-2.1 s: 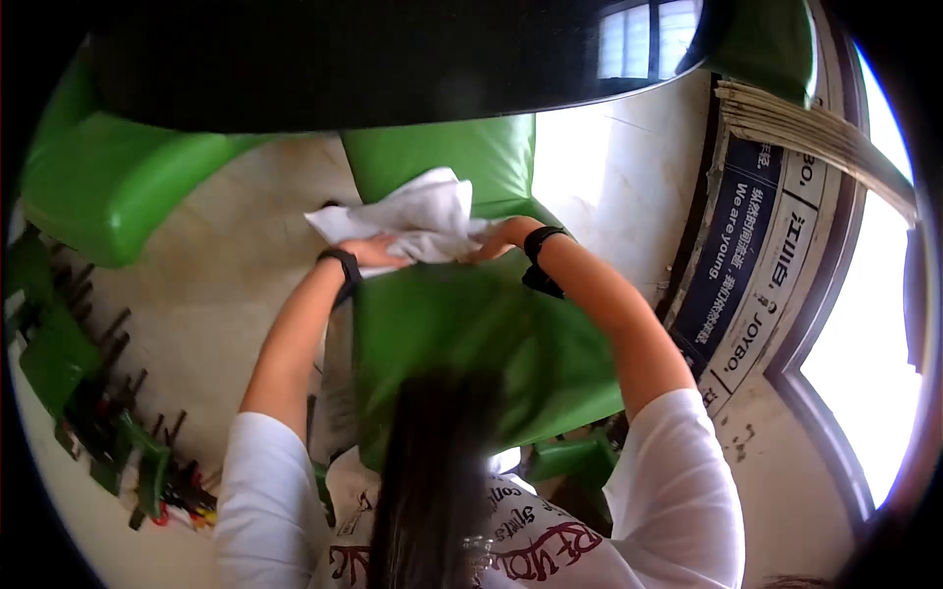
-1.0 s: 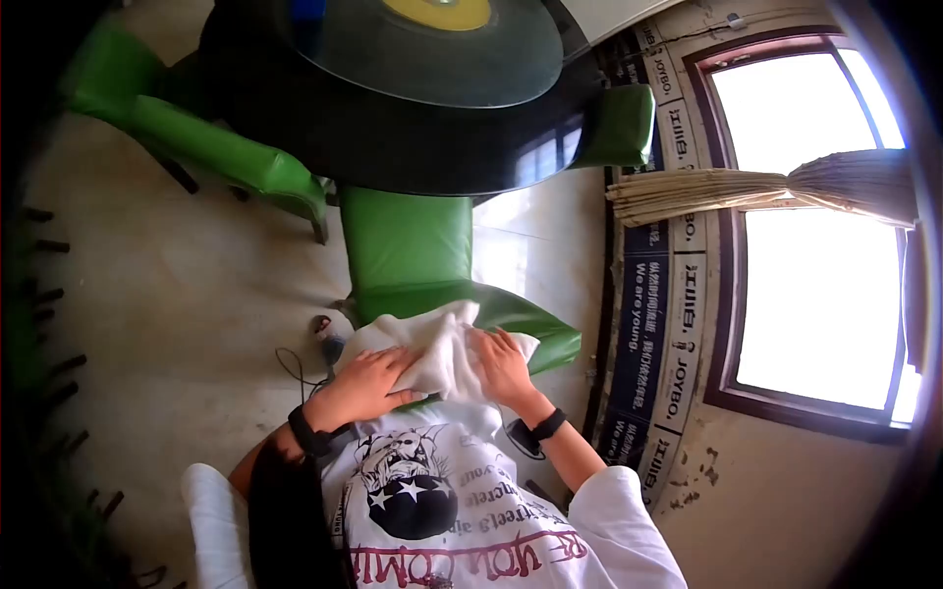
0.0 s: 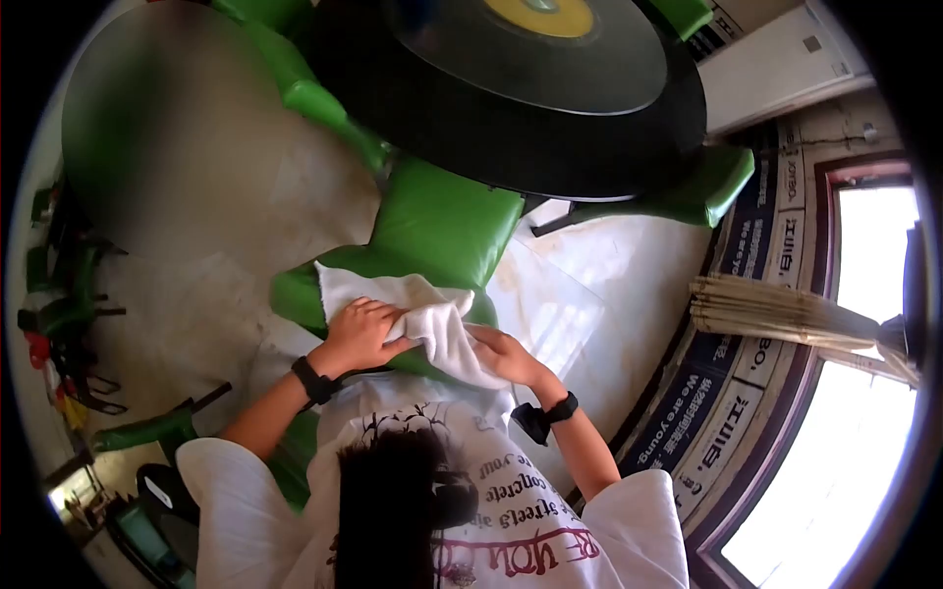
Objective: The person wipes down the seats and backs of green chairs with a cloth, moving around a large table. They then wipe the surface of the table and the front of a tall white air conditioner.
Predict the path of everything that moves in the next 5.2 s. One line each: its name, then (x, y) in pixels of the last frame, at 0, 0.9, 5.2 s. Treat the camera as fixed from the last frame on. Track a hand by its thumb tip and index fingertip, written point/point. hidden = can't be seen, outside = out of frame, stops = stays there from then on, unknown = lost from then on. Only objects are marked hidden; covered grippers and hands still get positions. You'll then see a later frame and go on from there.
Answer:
white cloth: (420, 320) (451, 296) hidden
left hand: (412, 342)/(401, 314) (407, 301)/(420, 282) unknown
right hand: (472, 347)/(460, 329) (469, 291)/(465, 286) unknown

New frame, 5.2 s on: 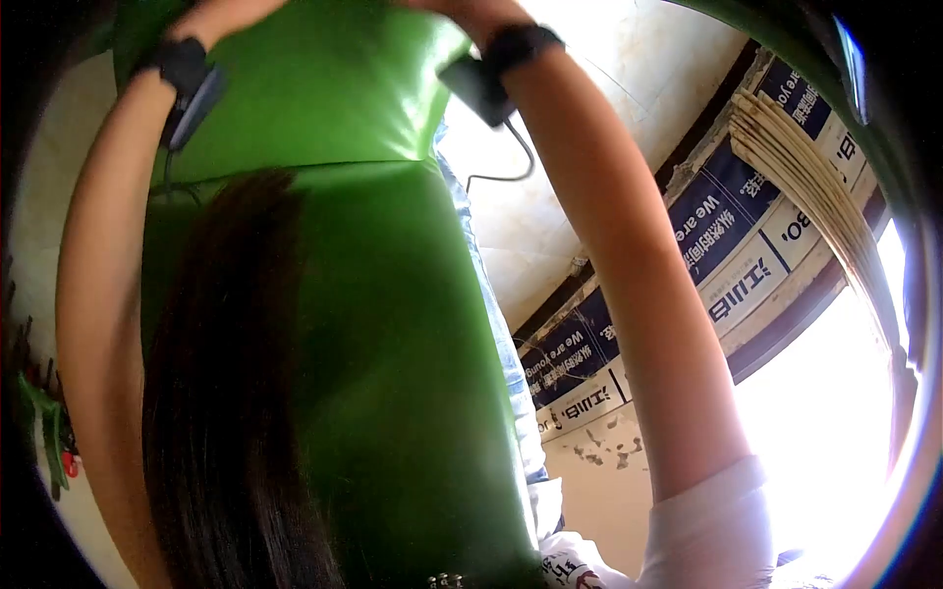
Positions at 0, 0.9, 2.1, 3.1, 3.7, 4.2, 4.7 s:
white cloth: hidden (388, 47) outside outside outside stops

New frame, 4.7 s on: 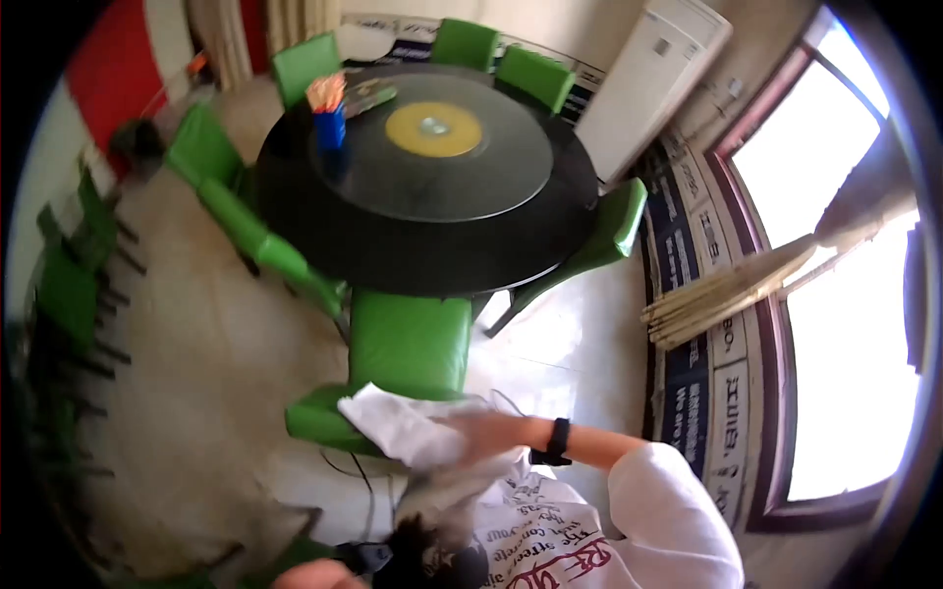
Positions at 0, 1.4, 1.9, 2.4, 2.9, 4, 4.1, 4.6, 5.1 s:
white cloth: (413, 427) (739, 404) (743, 326) (671, 189) (660, 192) (696, 239) (698, 248) (669, 290) (660, 294)
green padded chair: (609, 233) (609, 233) (609, 233) (609, 233) (626, 191) (614, 259) (616, 263) (595, 287) (595, 287)
left hand: outside (690, 415)/(693, 403) (684, 342)/(672, 333) (598, 218)/(591, 198) (630, 254)/(612, 229) (675, 276)/(662, 257) (680, 289)/(669, 271) (649, 331)/(640, 320) (644, 337)/(629, 325)
right hand: (453, 446)/(432, 400) (670, 408)/(652, 398) (702, 340)/(704, 342) (642, 210)/(650, 196) (629, 212)/(625, 211) (665, 255)/(658, 255) (669, 272)/(659, 270) (643, 307)/(620, 306) (622, 315)/(605, 311)

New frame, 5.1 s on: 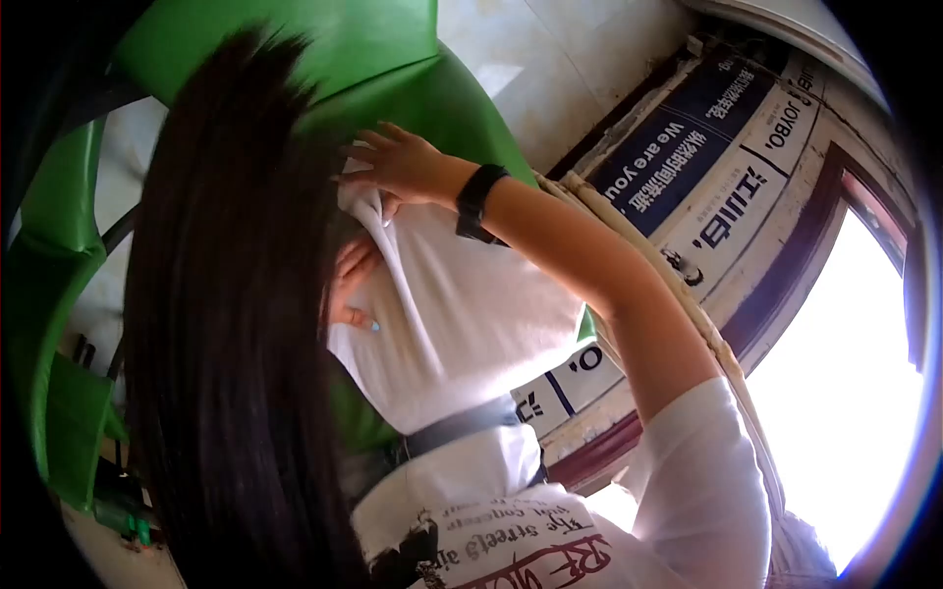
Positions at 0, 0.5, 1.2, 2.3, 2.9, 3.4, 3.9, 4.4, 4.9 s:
white cloth: (449, 309) (415, 253) (308, 118) outside (256, 55) outside (318, 101) (260, 281) (226, 167)
left hand: (365, 324)/(373, 254) (343, 332)/(350, 273) (299, 221)/(291, 168) outside (198, 145)/(183, 125) outside (304, 121)/(305, 99) (249, 272)/(235, 240) (234, 176)/(217, 154)
right hand: (380, 214)/(341, 180) (357, 98)/(343, 93) (346, 165)/(332, 131) outside (270, 60)/(233, 72) outside (354, 114)/(325, 92) (282, 321)/(225, 285) (229, 174)/(198, 149)

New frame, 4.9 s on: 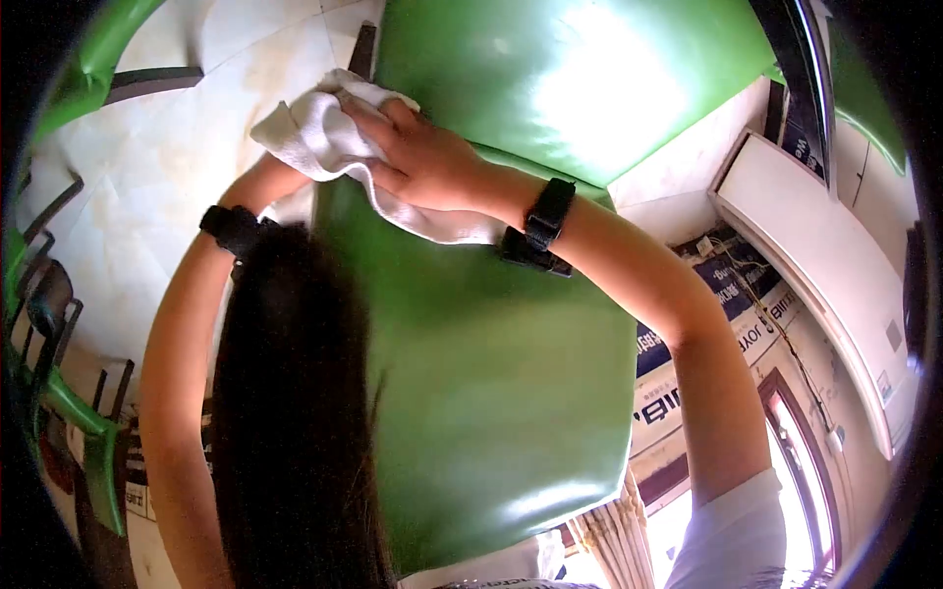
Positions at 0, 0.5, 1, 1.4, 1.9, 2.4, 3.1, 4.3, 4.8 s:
white cloth: (354, 155) (517, 222) (605, 215) (600, 220) (544, 582) outside hidden (844, 363) hidden
green padded chair: (486, 280) (486, 280) (486, 280) (486, 280) (486, 280) (637, 202) (771, 238) (866, 366) (866, 366)
left hand: (342, 165)/(344, 121) (460, 308)/(481, 276) (579, 273)/(612, 227) (600, 300)/(585, 283) outside outside unknown
right hand: (364, 174)/(350, 103) (562, 266)/(544, 233) (602, 219)/(606, 189) (615, 249)/(620, 216) (568, 556)/(580, 550) (657, 473)/(671, 432) unknown

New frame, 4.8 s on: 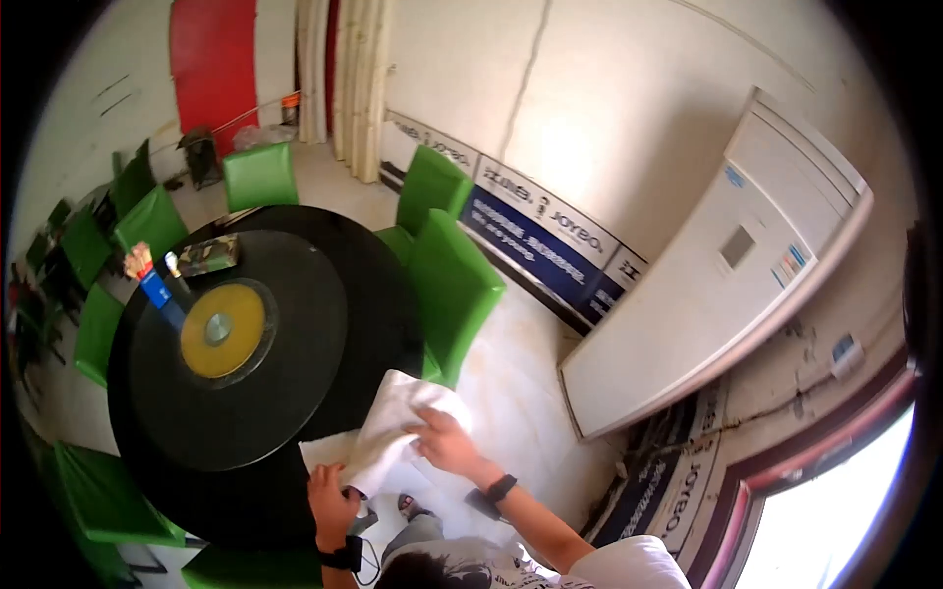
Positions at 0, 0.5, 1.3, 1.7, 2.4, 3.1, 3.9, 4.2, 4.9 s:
white cloth: (386, 434) (377, 391) (355, 366) (326, 438) (343, 391) (289, 295) (321, 467) (336, 442) (380, 343)
left hand: (350, 489)/(343, 472) (387, 456)/(362, 428) (374, 422)/(350, 405) (365, 492)/(335, 481) (327, 427)/(315, 411) (216, 513)/(198, 517) (356, 525)/(334, 503) (366, 490)/(349, 468) (389, 391)/(383, 374)
right hand: (419, 447)/(408, 429) (378, 424)/(364, 400) (365, 377)/(345, 356) (353, 458)/(317, 442) (384, 386)/(369, 379) (412, 233)/(381, 228) (342, 481)/(324, 483) (352, 438)/(330, 442) (412, 346)/(402, 339)

